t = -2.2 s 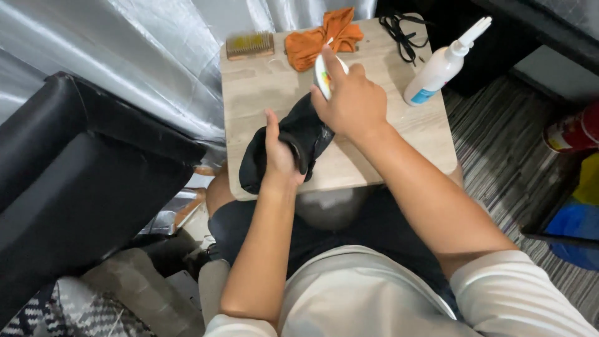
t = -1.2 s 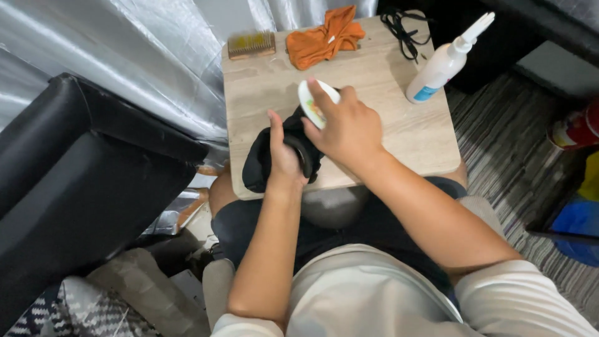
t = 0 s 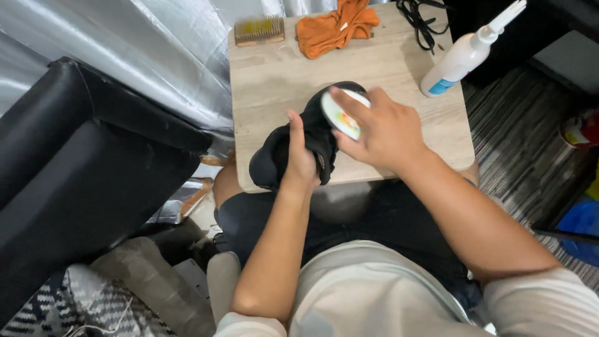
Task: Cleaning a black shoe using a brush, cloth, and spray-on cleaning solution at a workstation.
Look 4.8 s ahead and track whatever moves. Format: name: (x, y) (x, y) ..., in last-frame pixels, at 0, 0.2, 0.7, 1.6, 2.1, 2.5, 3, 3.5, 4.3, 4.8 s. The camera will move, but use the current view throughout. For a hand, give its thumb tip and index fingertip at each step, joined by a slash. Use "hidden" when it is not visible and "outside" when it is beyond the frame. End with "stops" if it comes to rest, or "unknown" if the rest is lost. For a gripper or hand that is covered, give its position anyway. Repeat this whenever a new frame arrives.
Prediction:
black shoe: (309, 134) (310, 136) (313, 133) (316, 134) (315, 126) (311, 129) (308, 121) (309, 118) stops
white oval scrub brush: (344, 112) (317, 93) (367, 129) (353, 107) (371, 125) (322, 84) (364, 106) (365, 115) (371, 109) (350, 64)
left hand: (289, 106)/(336, 95) (286, 108)/(331, 93) (298, 112)/(339, 98) (293, 114)/(341, 100) (283, 92)/(348, 95) (285, 104)/(331, 88) (278, 93)/(333, 91) (273, 86)/(326, 89) (277, 88)/(328, 90) (282, 88)/(335, 88)
right hand: (336, 135)/(333, 93) (310, 115)/(305, 76) (358, 153)/(357, 110) (343, 127)/(343, 84) (362, 149)/(364, 107) (315, 104)/(313, 62) (351, 125)/(364, 80) (358, 130)/(380, 92) (363, 126)/(382, 85) (342, 66)/(344, 42)

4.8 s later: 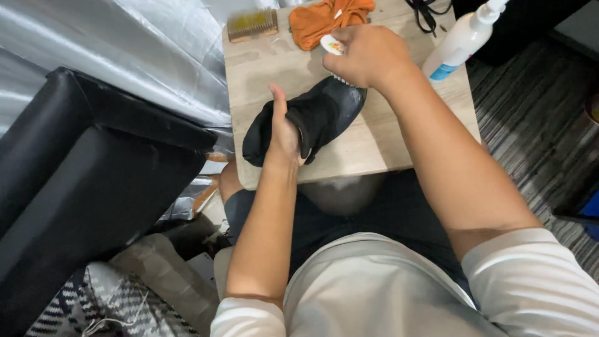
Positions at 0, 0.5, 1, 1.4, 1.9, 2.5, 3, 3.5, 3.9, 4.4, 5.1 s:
white oval scrub brush: (341, 56) (365, 73) (358, 78) (354, 116) (330, 128) (336, 111) (319, 64) (338, 117) (318, 92) (322, 85) (333, 97)
left hand: (270, 87)/(326, 82) (269, 90)/(322, 92) (266, 86)/(314, 95) (269, 76)/(283, 105) (263, 81)/(297, 98) (263, 74)/(289, 100) (269, 82)/(327, 79) (264, 79)/(325, 83) (266, 80)/(327, 80) (263, 78)/(326, 79) (264, 77)/(324, 84)
right hand: (331, 59)/(334, 33) (362, 76)/(363, 47) (352, 93)/(367, 49) (344, 129)/(373, 90) (317, 149)/(347, 103) (323, 131)/(339, 84) (307, 84)/(317, 36) (333, 128)/(339, 87) (313, 110)/(319, 67) (316, 98)/(327, 56) (324, 117)/(327, 75)

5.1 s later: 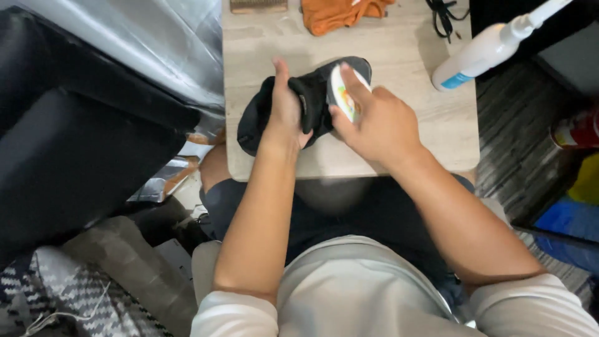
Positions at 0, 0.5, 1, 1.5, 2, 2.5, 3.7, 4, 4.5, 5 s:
white oval scrub brush: (347, 92) (355, 105) (328, 54) (347, 90) (350, 106) (325, 54) (360, 118) (333, 53) (348, 127) (348, 103)
left hand: (276, 58)/(340, 76) (275, 58)/(319, 86) (276, 58)/(325, 72) (282, 58)/(340, 80) (276, 57)/(326, 82) (284, 44)/(333, 63) (280, 57)/(317, 85) (284, 56)/(339, 74) (285, 55)/(316, 85) (301, 47)/(342, 92)
right hand: (335, 112)/(344, 66) (345, 126)/(355, 79) (313, 73)/(326, 26) (335, 110)/(347, 65) (340, 128)/(349, 82) (312, 74)/(320, 36) (349, 139)/(361, 95) (322, 71)/(330, 27) (336, 171)/(360, 97) (353, 140)/(339, 84)

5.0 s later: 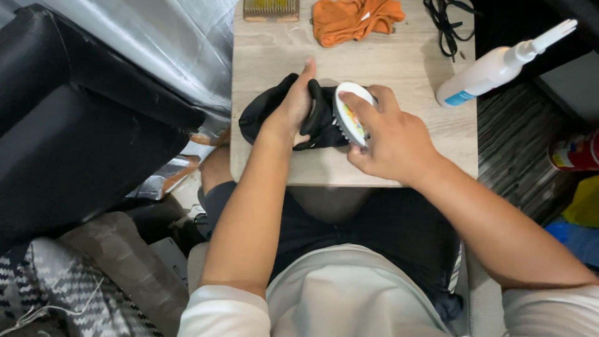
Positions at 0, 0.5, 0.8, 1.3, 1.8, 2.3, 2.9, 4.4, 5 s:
white oval scrub brush: (354, 113) (365, 100) (345, 117) (343, 131) (341, 133) (354, 117) (368, 83) (365, 83) (356, 115)
left hand: (311, 57)/(348, 102) (311, 55)/(352, 100) (313, 56)/(346, 100) (317, 54)/(329, 105) (318, 59)/(322, 111) (322, 62)/(352, 107) (318, 62)/(328, 68) (318, 58)/(348, 108) (319, 59)/(334, 109)
right hand: (356, 150)/(345, 95) (391, 106)/(349, 93) (354, 149)/(328, 123) (351, 159)/(326, 152) (343, 159)/(320, 162) (352, 144)/(336, 132) (373, 117)/(345, 95) (368, 119)/(340, 110) (368, 146)/(337, 151)

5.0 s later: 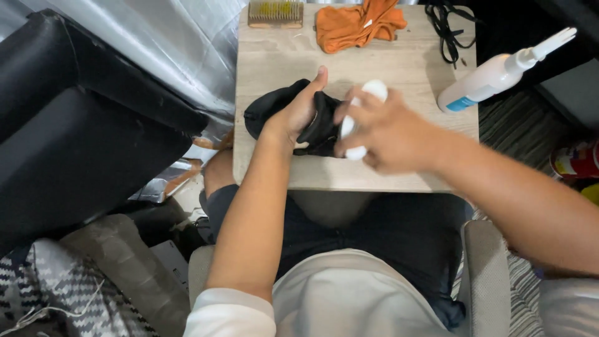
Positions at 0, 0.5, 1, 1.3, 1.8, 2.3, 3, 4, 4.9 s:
white oval scrub brush: (359, 120) (346, 147) (372, 88) (349, 145) (382, 77) (351, 129) (347, 146) (354, 117) (355, 127)
left hand: (323, 64)/(338, 114) (325, 68)/(329, 120) (322, 66)/(330, 86) (326, 66)/(323, 118) (326, 66)/(345, 99) (325, 62)/(333, 113) (326, 68)/(337, 115) (325, 64)/(353, 110) (326, 66)/(324, 117)
right hand: (371, 151)/(340, 155) (356, 177)/(329, 183) (371, 127)/(348, 116) (361, 185)/(329, 181) (380, 115)/(357, 104) (367, 170)/(332, 172) (357, 188)/(330, 186) (360, 158)/(334, 152) (358, 164)/(335, 162)

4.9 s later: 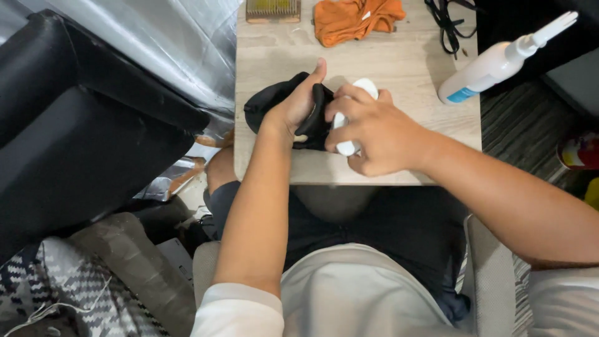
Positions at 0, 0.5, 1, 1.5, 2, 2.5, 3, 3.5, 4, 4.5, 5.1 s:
black shoe: (317, 112) (315, 111) (317, 113) (318, 112) (316, 113) (317, 112) (317, 112) (317, 113) (321, 113) (300, 101) (298, 100)
white oval scrub brush: (353, 117) (349, 121) (368, 74) (347, 131) (360, 92) (360, 88) (343, 150) (360, 98) (392, 143) (408, 92) (395, 101)
left hand: (322, 57)/(321, 108) (321, 55)/(338, 107) (316, 55)/(325, 67) (321, 55)/(336, 107) (318, 57)/(349, 98) (320, 56)/(355, 100) (323, 56)/(314, 114) (316, 49)/(346, 86) (329, 48)/(348, 87) (268, 50)/(280, 79) (261, 55)/(314, 78)
right hand: (357, 155)/(333, 153) (353, 160)/(329, 157) (362, 112)/(345, 104) (350, 171)/(331, 167) (354, 133)/(336, 127) (361, 131)/(338, 124) (349, 188)/(325, 189) (354, 138)/(340, 131) (423, 115)/(385, 109) (414, 79)/(428, 74) (366, 27)/outside

